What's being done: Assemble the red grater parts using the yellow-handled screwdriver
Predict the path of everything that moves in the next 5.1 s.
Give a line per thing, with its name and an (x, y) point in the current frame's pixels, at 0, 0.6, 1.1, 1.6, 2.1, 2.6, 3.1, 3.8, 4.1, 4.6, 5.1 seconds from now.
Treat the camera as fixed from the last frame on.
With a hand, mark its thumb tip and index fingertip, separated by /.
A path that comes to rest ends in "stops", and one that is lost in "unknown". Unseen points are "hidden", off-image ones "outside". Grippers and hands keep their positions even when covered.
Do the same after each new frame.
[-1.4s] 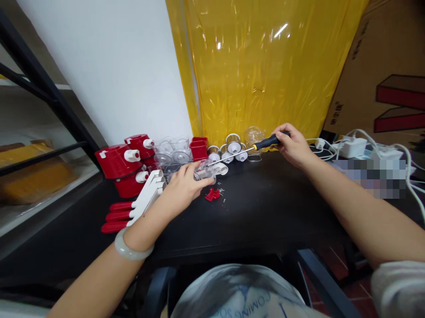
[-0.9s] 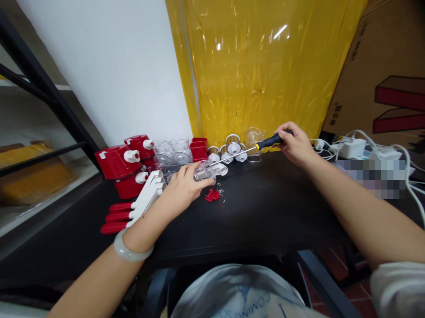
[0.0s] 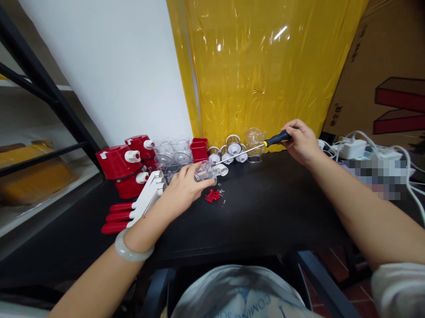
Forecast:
black and yellow screwdriver: (263, 144) (262, 154) (258, 159) (257, 162) (260, 163) (265, 166) (261, 159) (256, 161) (259, 159) (259, 159) (264, 151)
clear plastic grater housing: (203, 171) (195, 164) (191, 165) (191, 163) (191, 164) (193, 164) (190, 161) stops
left hand: (200, 186)/(213, 181) (196, 178)/(197, 163) (193, 172)/(186, 156) (194, 173)/(187, 157) (193, 173)/(186, 156) (196, 176)/(189, 153) (216, 191)/(216, 182) (214, 189)/(211, 191) (212, 189)/(209, 191) (211, 183)/(214, 174) (196, 182)/(178, 154)
right hand: (282, 127)/(286, 131) (278, 134)/(281, 136) (270, 144)/(273, 145) (269, 147)/(270, 148) (272, 149)/(274, 152) (275, 151)/(279, 156) (275, 144)/(276, 148) (271, 145)/(272, 148) (273, 143)/(274, 147) (275, 143)/(276, 148) (280, 137)/(283, 141)

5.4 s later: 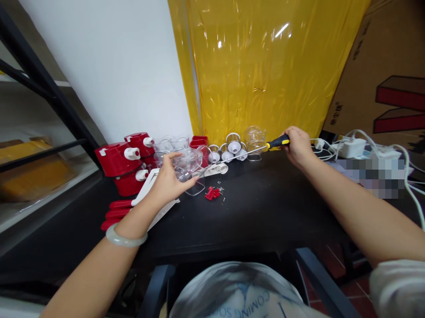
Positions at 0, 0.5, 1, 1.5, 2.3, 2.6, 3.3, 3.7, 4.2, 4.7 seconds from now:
black and yellow screwdriver: (266, 147) (258, 147) (257, 149) (254, 152) (251, 154) (252, 153) (252, 155) (253, 155) (252, 155) (250, 155)
clear plastic grater housing: (189, 163) (194, 168) (197, 171) (199, 177) (198, 175) (198, 175) (199, 174) (199, 174) (198, 174) (196, 172)
left hand: (196, 177)/(181, 153) (195, 179)/(195, 155) (197, 181)/(202, 158) (199, 184)/(206, 162) (200, 183)/(205, 162) (201, 182)/(205, 162) (201, 182)/(205, 162) (201, 182)/(205, 162) (200, 182)/(204, 161) (199, 179)/(195, 159)
right hand: (282, 132)/(284, 137) (275, 129)/(278, 137) (274, 133)/(276, 137) (269, 135)/(272, 140) (271, 133)/(268, 143) (269, 142)/(271, 139) (269, 143)/(271, 140) (269, 134)/(269, 144) (271, 140)/(270, 140) (270, 146)/(269, 140)

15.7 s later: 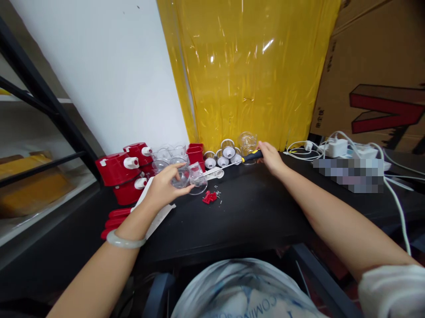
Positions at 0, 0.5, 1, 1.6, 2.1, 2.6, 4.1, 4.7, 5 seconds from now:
right hand: (257, 140)/(258, 150) (261, 138)/(258, 148) (258, 140)/(258, 147) (259, 144)/(259, 147) (257, 147)/(258, 146) (257, 149)/(258, 146) (257, 151)/(257, 148) (255, 148)/(257, 149) (257, 141)/(256, 149)

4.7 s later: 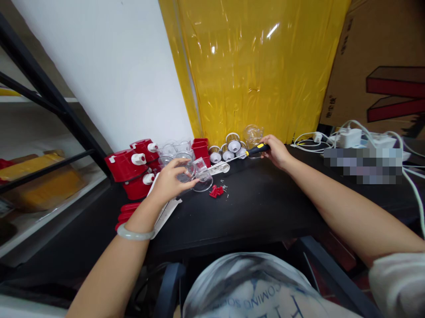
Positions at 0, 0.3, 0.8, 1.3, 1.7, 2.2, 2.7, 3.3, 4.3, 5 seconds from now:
right hand: (261, 141)/(263, 142) (263, 134)/(262, 142) (259, 140)/(262, 141) (263, 131)/(261, 145) (264, 142)/(264, 138) (259, 139)/(262, 141) (261, 133)/(262, 142) (263, 136)/(263, 141) (257, 137)/(262, 142) (258, 139)/(263, 142)

